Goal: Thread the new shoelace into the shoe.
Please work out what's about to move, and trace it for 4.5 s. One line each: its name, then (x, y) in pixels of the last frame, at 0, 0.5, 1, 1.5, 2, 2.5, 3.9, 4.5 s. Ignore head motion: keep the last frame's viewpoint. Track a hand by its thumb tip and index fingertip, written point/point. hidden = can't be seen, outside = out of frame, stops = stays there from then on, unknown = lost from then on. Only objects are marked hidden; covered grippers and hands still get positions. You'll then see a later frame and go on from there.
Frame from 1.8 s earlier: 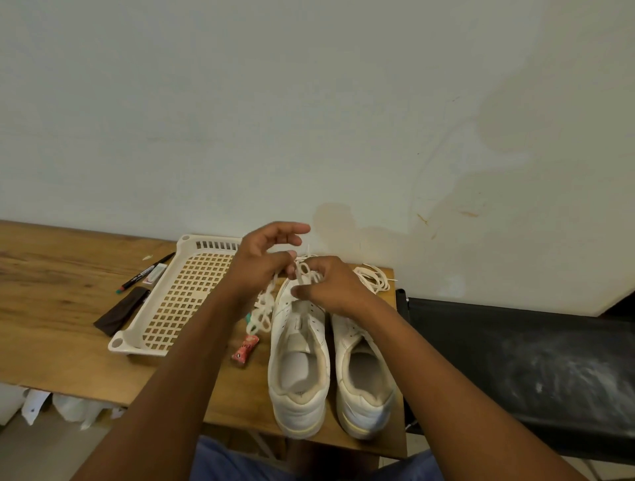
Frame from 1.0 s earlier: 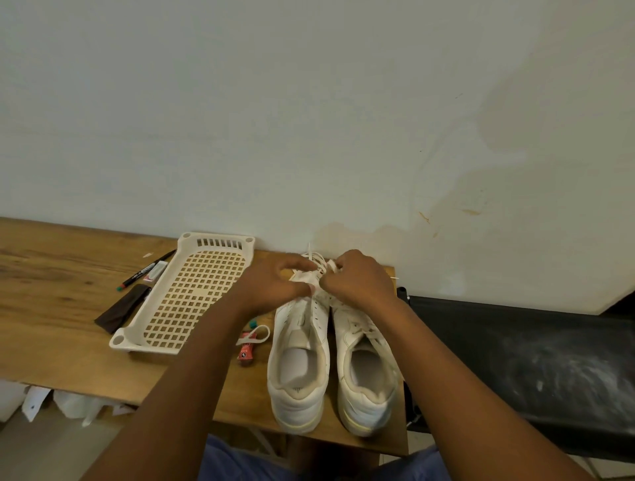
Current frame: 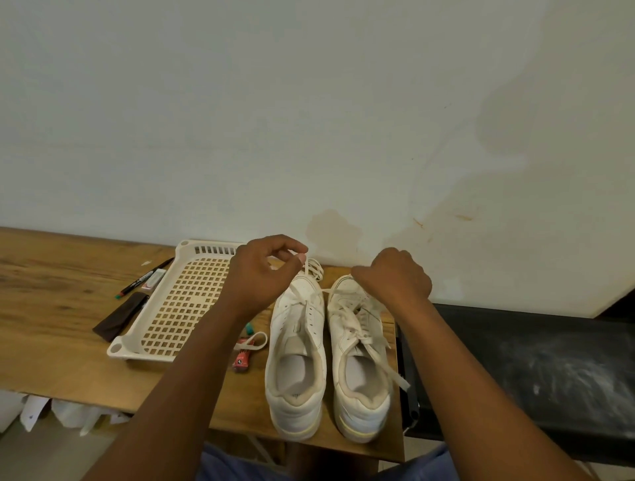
flat white shoelace: (314, 283) (310, 280) (277, 301) (270, 258) (304, 243) (285, 271) (295, 278) (370, 299)
left hand: (303, 252)/(306, 247) (298, 238)/(303, 222) (288, 228)/(294, 209) (273, 231)/(280, 212) (270, 248)/(276, 212) (283, 253)/(294, 215) (285, 275)/(291, 266) (282, 319)/(284, 302)
right hand: (359, 275)/(374, 278) (316, 264)/(309, 273) (284, 279)/(283, 277) (334, 264)/(332, 240) (362, 244)/(350, 242) (296, 275)/(286, 247) (298, 285)/(301, 289) (299, 312)/(301, 312)

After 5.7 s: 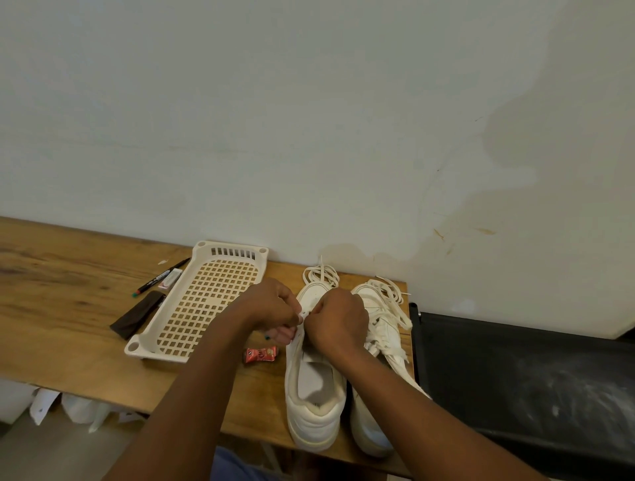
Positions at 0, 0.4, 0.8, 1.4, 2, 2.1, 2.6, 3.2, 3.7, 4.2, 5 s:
flat white shoelace: (385, 305) (386, 304) (385, 306) (386, 303) (387, 303) (387, 304) (386, 303) (303, 313) (301, 283) (309, 307) (303, 307)
left hand: (293, 321)/(296, 314) (293, 322)/(303, 308) (293, 325)/(302, 310) (292, 327)/(302, 313) (295, 327)/(301, 312) (296, 327)/(303, 311) (297, 327)/(302, 309) (300, 313)/(302, 312) (287, 256)/(291, 258) (305, 306)/(280, 317) (303, 314)/(291, 308)
right hand: (312, 314)/(315, 313) (311, 315)/(312, 317) (314, 313)/(309, 314) (313, 316)/(312, 315) (312, 318)/(311, 317) (314, 318)/(312, 317) (316, 313)/(314, 310) (313, 314)/(311, 313) (328, 288)/(312, 284) (290, 325)/(307, 297) (296, 330)/(309, 291)

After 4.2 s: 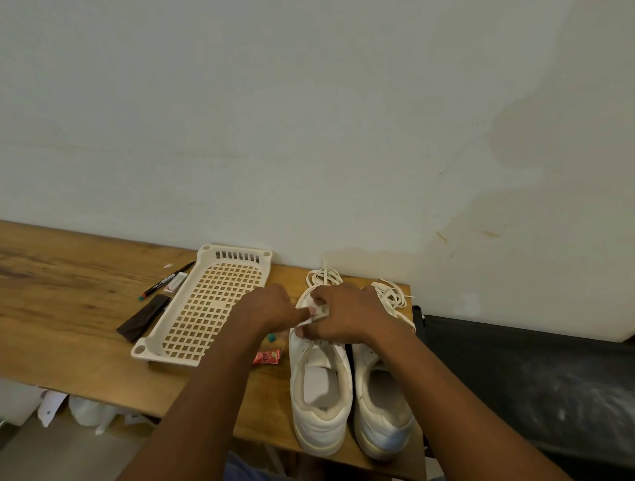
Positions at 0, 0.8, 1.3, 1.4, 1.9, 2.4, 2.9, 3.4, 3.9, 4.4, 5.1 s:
flat white shoelace: (313, 310) (307, 310) (288, 250) (285, 254) (305, 299) (304, 280) (321, 314) (317, 313) (297, 306) (376, 277) (308, 257)
left hand: (309, 309)/(284, 320) (307, 317)/(295, 311) (279, 234)/(297, 242) (277, 232)/(298, 239) (311, 310)/(291, 308) (303, 274)/(297, 286) (297, 298)/(274, 279) (303, 307)/(293, 303) (291, 272)/(276, 284) (347, 249)/(351, 253) (296, 272)/(291, 275)
right hand: (294, 328)/(311, 300) (300, 333)/(313, 294) (299, 334)/(314, 294) (299, 333)/(313, 293) (299, 331)/(312, 292) (303, 327)/(315, 289) (347, 313)/(339, 309) (336, 311)/(340, 311) (328, 303)/(339, 301) (347, 226)/(342, 232) (356, 237)/(347, 236)

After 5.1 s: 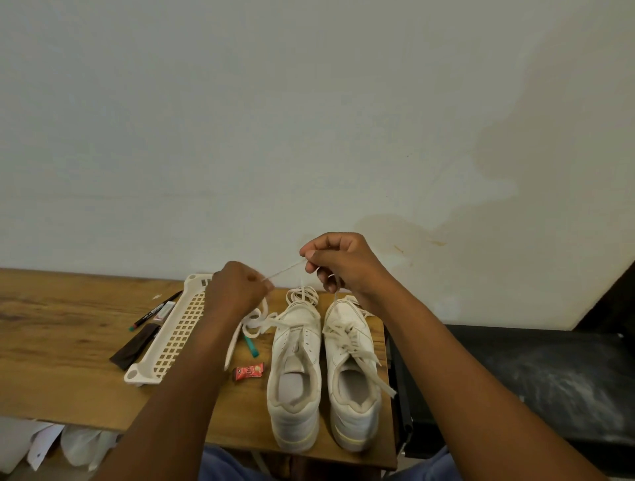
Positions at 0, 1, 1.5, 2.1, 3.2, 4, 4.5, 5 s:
flat white shoelace: (278, 275) (279, 315) (269, 279) (291, 289) (302, 293) (303, 288) (301, 283) (296, 208)
left hand: (271, 290)/(266, 293) (294, 278)/(301, 289) (248, 301)/(254, 314) (257, 281)/(269, 280) (303, 263)/(299, 226) (293, 251)/(293, 250) (292, 248)/(295, 247) (315, 323)/(290, 302)
right hand: (314, 254)/(307, 254) (296, 290)/(299, 268) (329, 233)/(319, 233) (350, 238)/(340, 232) (300, 264)/(296, 262) (303, 257)/(301, 260) (302, 249)/(299, 254) (304, 108)/(295, 114)

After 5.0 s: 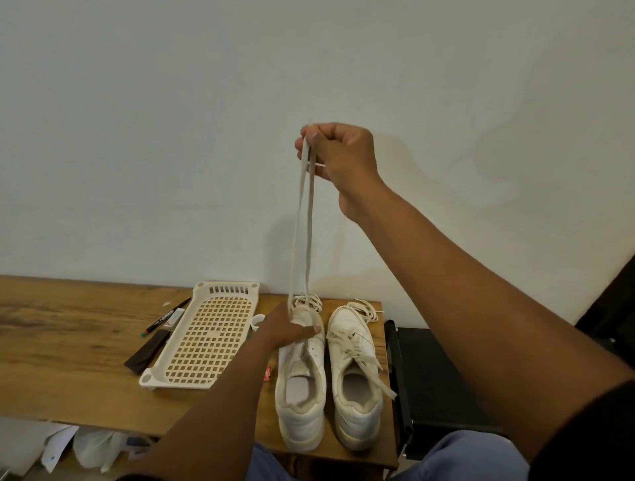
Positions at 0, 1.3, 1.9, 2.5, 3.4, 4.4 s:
flat white shoelace: (303, 223) (320, 146) (336, 130) (277, 125) (323, 261) (291, 336)
left hand: (319, 329)/(295, 309) (321, 344)/(301, 317) (322, 341)/(299, 317) (313, 346)/(307, 330) (268, 307)/(269, 310) (276, 337)/(280, 334)
right hand: (310, 133)/(303, 138) outside outside outside (333, 153)/(328, 156) (306, 338)/(303, 339)

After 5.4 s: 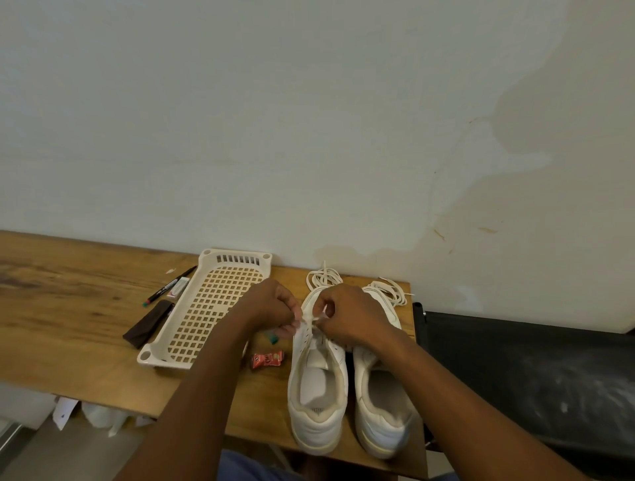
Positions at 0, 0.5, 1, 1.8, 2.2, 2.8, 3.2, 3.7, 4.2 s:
flat white shoelace: (310, 319) (300, 319) (305, 315) (298, 305) (283, 310) (307, 312) (281, 291) (299, 316) (293, 316)
left hand: (288, 315)/(293, 315) (288, 288)/(288, 298) (304, 327)/(300, 330) (298, 300)/(299, 313) (291, 271)/(277, 290) (305, 307)/(294, 315) (272, 254)/(268, 262) (304, 327)/(304, 319) (290, 303)/(286, 313)
right hand: (324, 323)/(316, 313) (349, 297)/(334, 296) (311, 292)/(311, 296) (318, 283)/(307, 268) (316, 332)/(316, 292) (312, 337)/(323, 278) (313, 336)/(324, 276) (324, 322)/(323, 314) (331, 324)/(325, 318)

